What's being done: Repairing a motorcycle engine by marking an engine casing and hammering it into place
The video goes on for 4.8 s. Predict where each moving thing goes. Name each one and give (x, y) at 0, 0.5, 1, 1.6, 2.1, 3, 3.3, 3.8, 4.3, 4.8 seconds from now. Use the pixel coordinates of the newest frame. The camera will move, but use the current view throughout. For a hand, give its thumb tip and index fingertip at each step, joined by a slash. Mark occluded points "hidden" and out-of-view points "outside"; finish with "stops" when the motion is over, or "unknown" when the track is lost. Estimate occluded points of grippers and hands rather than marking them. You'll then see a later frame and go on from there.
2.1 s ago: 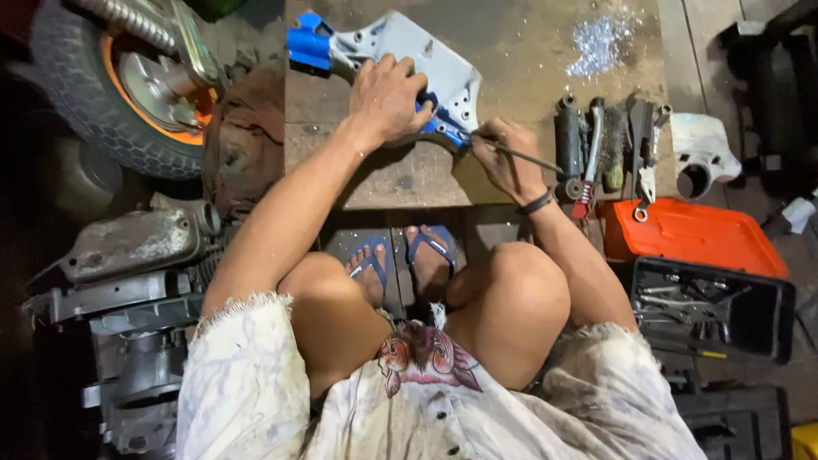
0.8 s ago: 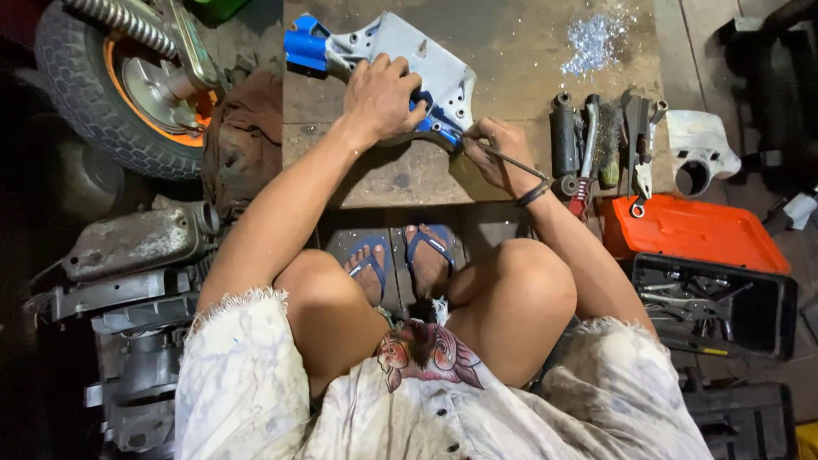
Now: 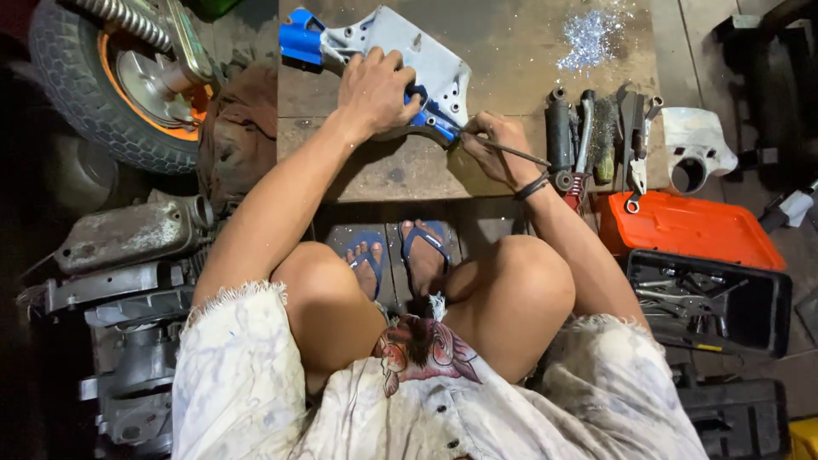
long thin metal file: (501, 147) (501, 153) (503, 150) (505, 140) (507, 144) (499, 153) (501, 151) (485, 123) (499, 141) (520, 142)
right hand: (463, 136)/(469, 138) (464, 143)/(469, 141) (466, 140)/(465, 137) (460, 133)/(461, 131) (462, 136)/(462, 133) (457, 134)/(462, 134) (456, 131)/(464, 132) (441, 121)/(455, 124) (445, 124)/(459, 128) (482, 100)/(479, 91)

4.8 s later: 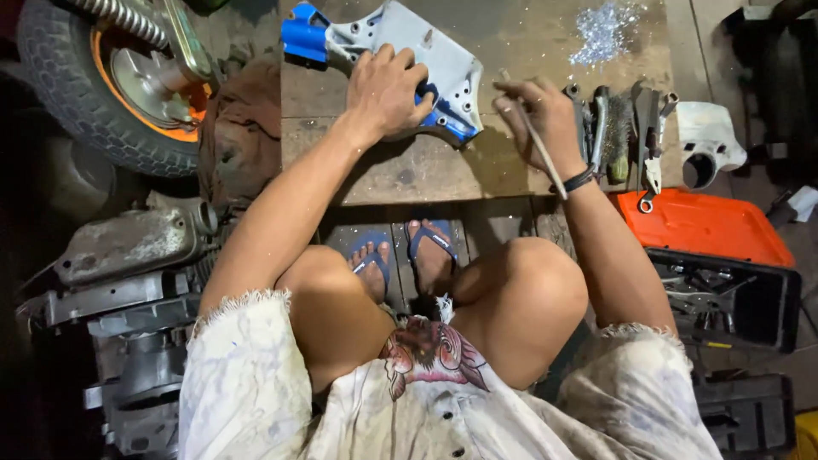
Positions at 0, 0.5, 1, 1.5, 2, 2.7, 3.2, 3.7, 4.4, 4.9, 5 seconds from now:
long thin metal file: (538, 144) (536, 133) (522, 145) (526, 152) (503, 167) (503, 161) (507, 162) (506, 155) (505, 155) (509, 153) (501, 156)
left hand: (432, 97)/(418, 79) (432, 98)/(416, 79) (394, 121)/(407, 98) (397, 107)/(409, 105) (399, 106)/(407, 110) stops
right hand: (499, 101)/(495, 91) (481, 116)/(501, 130) (480, 139)/(478, 130) (483, 140)/(490, 143) (470, 144)/(478, 146) (472, 143)/(475, 142) stops

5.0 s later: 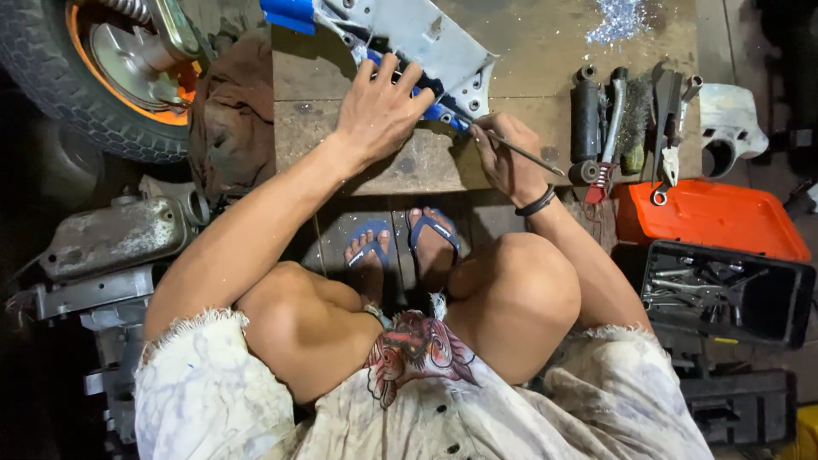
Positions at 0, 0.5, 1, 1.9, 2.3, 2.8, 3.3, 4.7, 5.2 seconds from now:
long thin metal file: (510, 146) (536, 141) (536, 157) (534, 151) (541, 156) (519, 141) (514, 150) (517, 143) (519, 138)
right hand: (477, 125)/(483, 128) (483, 122)/(486, 126) (486, 130)/(488, 131) (492, 130)/(490, 129) (498, 133)/(494, 131) (480, 126)/(484, 130) stops

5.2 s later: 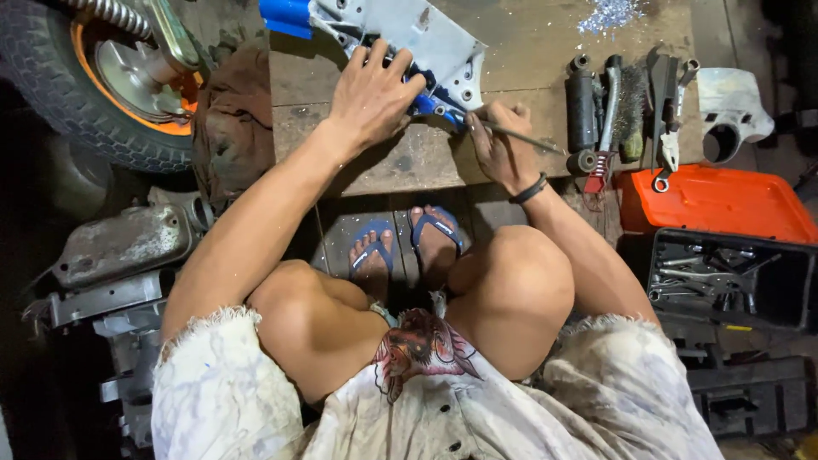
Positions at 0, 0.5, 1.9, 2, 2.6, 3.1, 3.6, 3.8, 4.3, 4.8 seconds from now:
long thin metal file: (511, 133) (516, 133) (517, 132) (529, 132) (547, 108) (532, 126) (524, 131) (525, 131) (533, 132) (538, 151)
left hand: (402, 85)/(404, 84) (399, 85)/(405, 85) (404, 112)/(408, 75) (403, 112)/(407, 75) (407, 107)/(411, 67) stops
right hand: (471, 117)/(477, 126) (474, 119)/(484, 129) (478, 112)/(482, 123) (485, 114)/(490, 126) (508, 103)/(511, 112) (496, 114)/(495, 118) (493, 118)/(492, 121) (493, 117)/(494, 122) (498, 117)/(497, 121) (500, 125)/(498, 125)

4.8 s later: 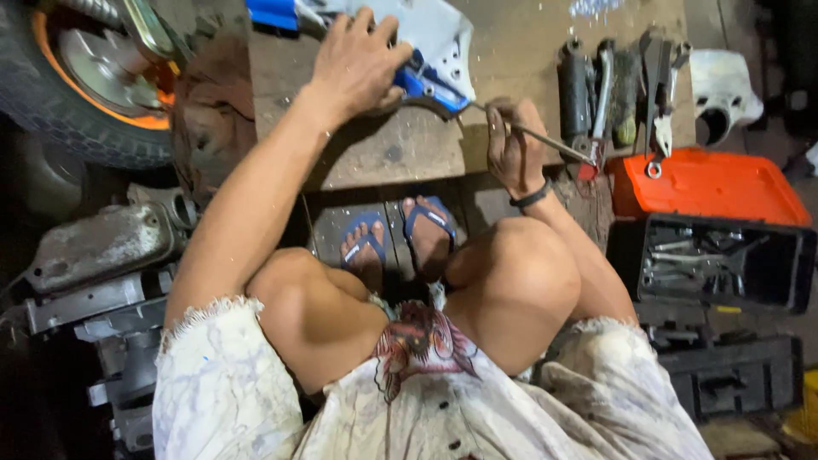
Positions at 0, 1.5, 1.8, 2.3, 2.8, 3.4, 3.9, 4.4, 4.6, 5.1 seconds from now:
long thin metal file: (533, 134) (531, 115) (526, 113) (522, 106) (544, 113) (534, 104) (536, 105) (531, 86) (535, 79) (546, 92)
right hand: (493, 107)/(491, 108) (490, 98)/(486, 104) (492, 97)/(488, 102) (488, 98)/(487, 103) (499, 92)/(493, 98) (498, 92)/(494, 96) (491, 93)/(488, 99) (497, 88)/(493, 91) stops

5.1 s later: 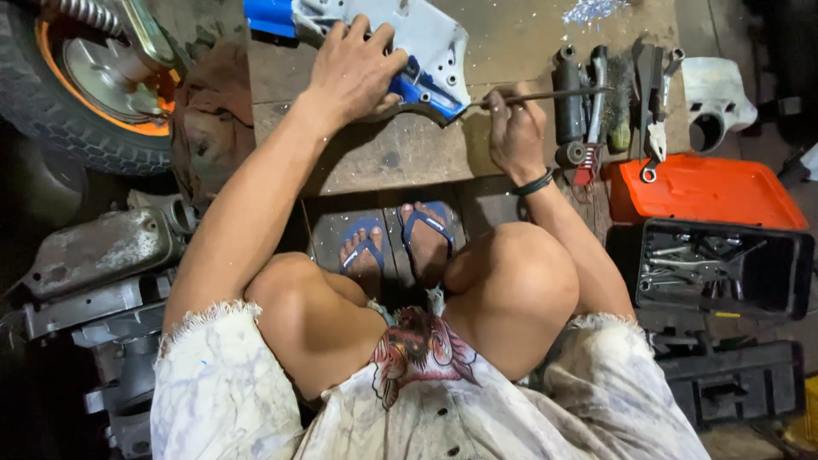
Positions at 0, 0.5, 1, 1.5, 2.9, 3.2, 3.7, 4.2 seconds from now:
long thin metal file: (541, 96) (534, 86) (549, 66) (556, 63) (558, 65) (550, 72) (535, 79) (529, 84)
right hand: (494, 89)/(490, 94) (494, 89)/(491, 93) (490, 78)/(497, 82) (499, 77)/(504, 82) (504, 72)/(504, 81) (495, 80)/(499, 89) (487, 82)/(489, 90) (484, 86)/(482, 87)

